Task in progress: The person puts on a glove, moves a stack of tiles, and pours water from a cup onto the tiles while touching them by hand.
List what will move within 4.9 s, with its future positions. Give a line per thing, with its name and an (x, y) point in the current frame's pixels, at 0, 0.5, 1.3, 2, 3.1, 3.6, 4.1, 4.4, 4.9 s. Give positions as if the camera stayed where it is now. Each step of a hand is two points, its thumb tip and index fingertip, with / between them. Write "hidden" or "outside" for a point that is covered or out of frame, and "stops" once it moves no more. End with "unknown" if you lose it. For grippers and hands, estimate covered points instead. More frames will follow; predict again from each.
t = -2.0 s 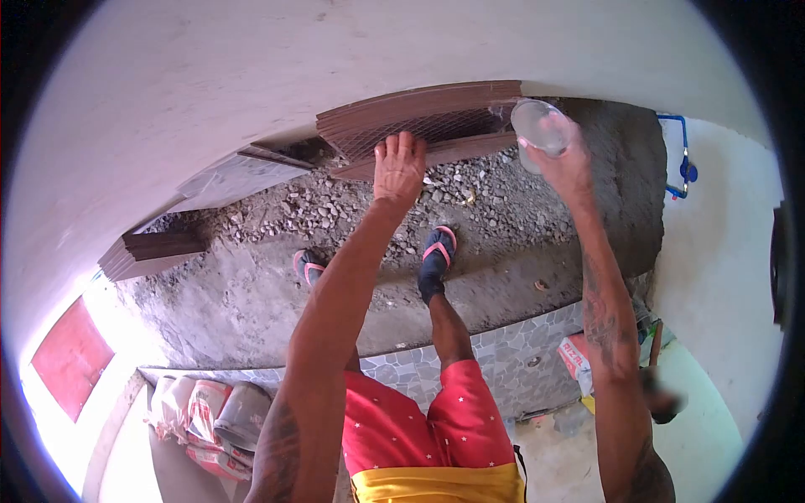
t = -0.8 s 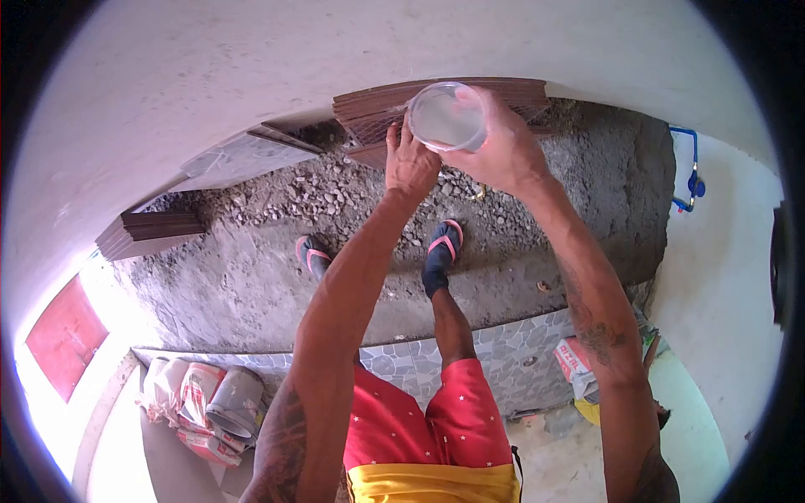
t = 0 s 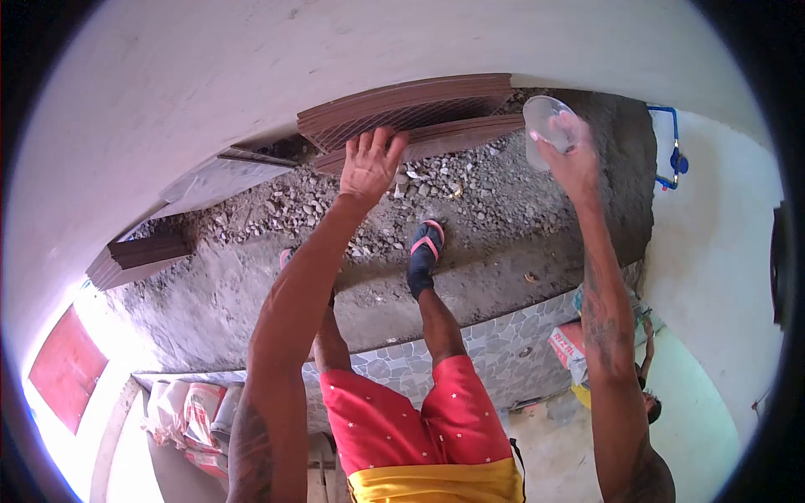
clear plastic cup: (547, 130) (538, 122) (536, 116) (484, 110) (347, 130) (414, 111) (547, 128) (544, 127) (549, 117)
left hand: (388, 158)/(405, 132) (389, 143)/(395, 117) (390, 149)/(397, 123) (395, 155)/(398, 132) (401, 155)/(399, 129) stops
right hand: (534, 135)/(563, 113) (526, 126)/(554, 104) (523, 120)/(552, 97) (476, 128)/(499, 89) (356, 157)/(361, 101) (416, 137)/(434, 87) (536, 129)/(562, 112) (538, 128)/(563, 111) (541, 115)/(566, 99)

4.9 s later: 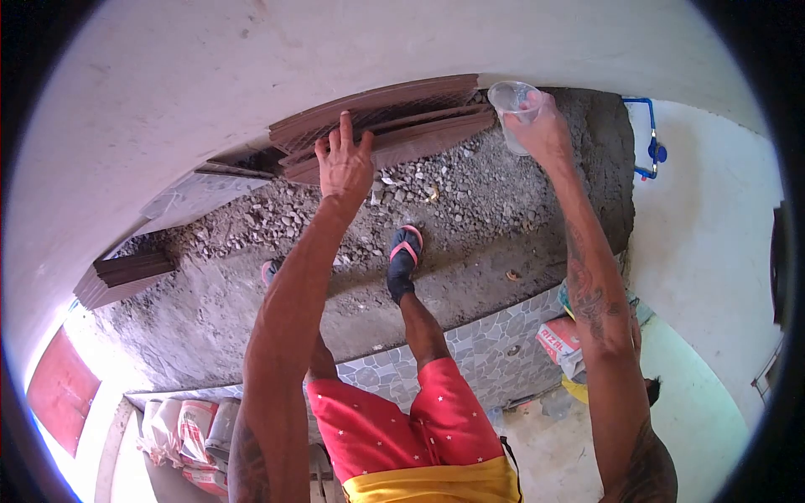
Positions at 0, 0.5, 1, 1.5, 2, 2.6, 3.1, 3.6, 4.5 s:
clear plastic cup: (516, 113) (510, 106) (460, 103) (354, 120) (333, 111) (492, 123) (512, 121) (519, 108) (512, 105)
left hand: (361, 153)/(366, 133) (362, 159)/(365, 139) (368, 174)/(369, 155) (368, 171)/(367, 151) (362, 174)/(362, 149) (361, 159)/(354, 131) (359, 154)/(353, 126) (355, 153)/(351, 124) (359, 167)/(355, 138)
right hand: (507, 112)/(532, 95) (500, 107)/(527, 87) (459, 120)/(479, 86) (364, 140)/(374, 94) (338, 138)/(357, 81) (485, 132)/(511, 105) (504, 126)/(532, 105) (510, 111)/(536, 92) (505, 110)/(530, 89)

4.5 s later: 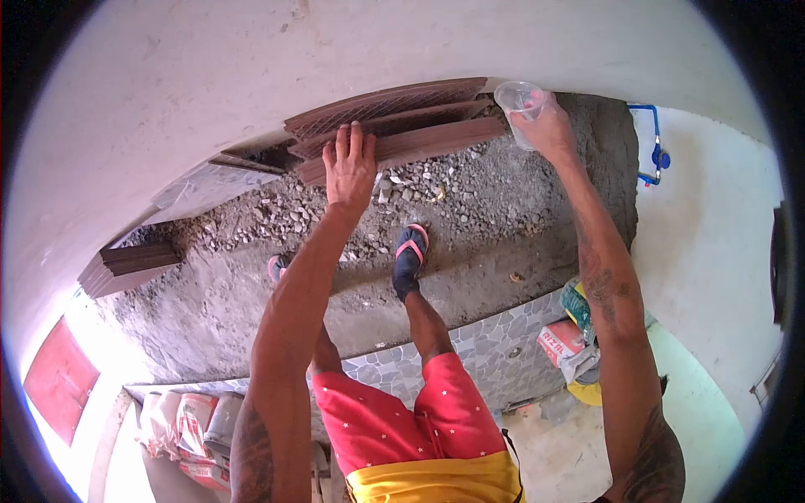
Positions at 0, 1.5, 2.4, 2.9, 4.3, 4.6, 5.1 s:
clear plastic cup: (519, 108) (376, 109) (376, 110) (495, 133) (431, 149) stops
left hand: (371, 163)/(368, 135) (370, 170)/(368, 146) (368, 161)/(368, 138) (363, 136)/(361, 121) (364, 143)/(365, 122) (364, 146)/(366, 111) (363, 143)/(363, 118)
right hand: (513, 113)/(536, 93) (380, 124)/(404, 90) (371, 131)/(396, 84) (484, 139)/(513, 115) (447, 167)/(442, 140) stops

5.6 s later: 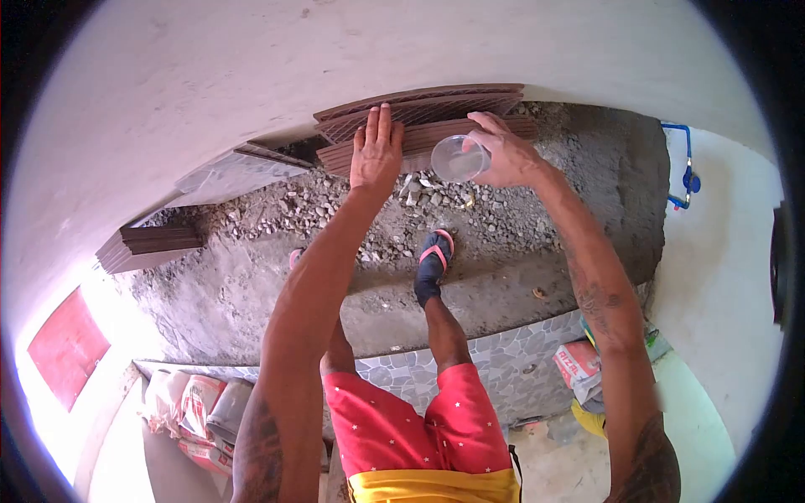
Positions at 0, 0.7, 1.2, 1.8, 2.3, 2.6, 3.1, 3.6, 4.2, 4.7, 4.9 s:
clear plastic cup: (460, 158) (478, 164) (566, 130) (514, 115) (423, 125) (368, 121) (486, 132) (517, 135) (512, 131) stops
left hand: (393, 145)/(395, 121) (397, 160)/(398, 135) (396, 162)/(399, 136) (398, 160)/(397, 136) (397, 162)/(395, 137) (396, 164)/(394, 139) (395, 143)/(394, 121) (391, 138)/(394, 116) (389, 137)/(393, 108) stops
right hand: (475, 177)/(472, 146) (486, 184)/(490, 153) (564, 135)/(583, 123) (505, 116)/(530, 106) (410, 127)/(441, 103) (362, 131)/(396, 98) (480, 148)/(502, 129) (524, 138)/(527, 128) (519, 132)/(519, 125) stops

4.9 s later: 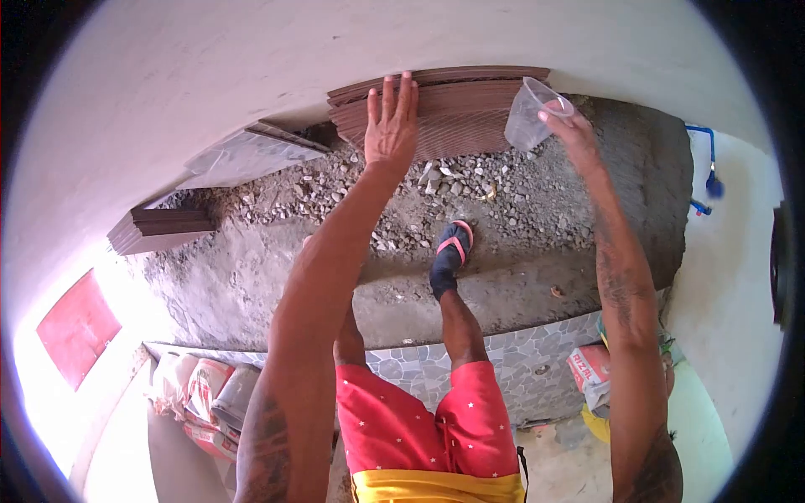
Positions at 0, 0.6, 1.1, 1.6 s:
clear plastic cup: (535, 113) (541, 120) (557, 185) (223, 471)
left hand: (402, 121)/(414, 83) (405, 160)/(398, 121) (315, 302)/(306, 291) outside/(174, 435)
right hand: (542, 116)/(544, 111) (546, 126)/(554, 116) (553, 206)/(570, 180) (257, 478)/(235, 461)

